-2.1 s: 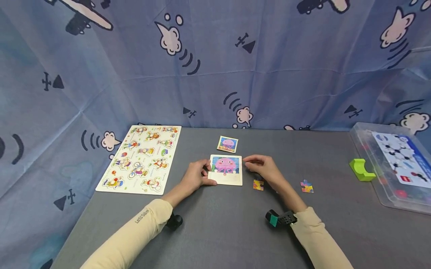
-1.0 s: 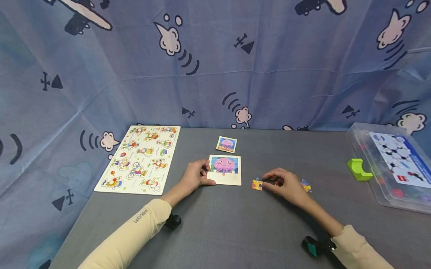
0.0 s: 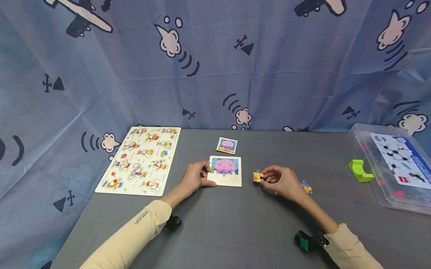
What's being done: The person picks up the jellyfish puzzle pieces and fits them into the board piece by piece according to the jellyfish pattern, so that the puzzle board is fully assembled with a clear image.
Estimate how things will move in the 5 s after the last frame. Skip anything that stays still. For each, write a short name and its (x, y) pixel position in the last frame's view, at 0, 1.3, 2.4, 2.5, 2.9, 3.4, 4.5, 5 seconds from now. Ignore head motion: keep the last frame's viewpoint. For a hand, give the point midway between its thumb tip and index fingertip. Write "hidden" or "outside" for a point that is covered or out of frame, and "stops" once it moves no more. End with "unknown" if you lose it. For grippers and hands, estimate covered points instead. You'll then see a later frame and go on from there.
yellow and orange jigsaw corner piece: (258, 177) (234, 175) (212, 177) stops
right hand: (268, 179) (245, 175) (226, 177) (225, 177) (225, 177) (225, 175) (251, 172) (278, 177)

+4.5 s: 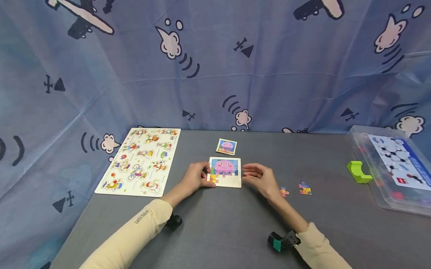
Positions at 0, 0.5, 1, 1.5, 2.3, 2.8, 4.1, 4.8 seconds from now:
orange and pink jigsaw edge piece: (283, 192) (283, 192) (280, 192) (281, 189) (268, 183) (257, 180) (229, 178) (223, 178)
right hand: (250, 173) (278, 178) (290, 190) (292, 189) (280, 183) (268, 180) (241, 176) (234, 177)

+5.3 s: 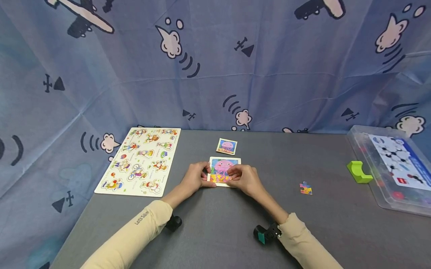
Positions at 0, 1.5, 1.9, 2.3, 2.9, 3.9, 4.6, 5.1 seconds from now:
blue, purple and yellow jigsaw corner piece: (306, 189) (306, 189) (306, 189) (306, 189) (306, 189) (306, 185) (291, 180) (281, 179)
right hand: (234, 178) (251, 170) (268, 169) (285, 171) (311, 178) (317, 184) (303, 180) (291, 178)

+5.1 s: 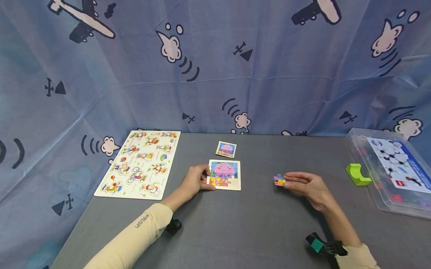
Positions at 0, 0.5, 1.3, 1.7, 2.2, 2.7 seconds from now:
blue, purple and yellow jigsaw corner piece: (279, 181) (265, 180) (246, 180) (238, 181) (234, 180) (232, 181)
right hand: (290, 181) (276, 180) (258, 179) (250, 180) (244, 180) (243, 180)

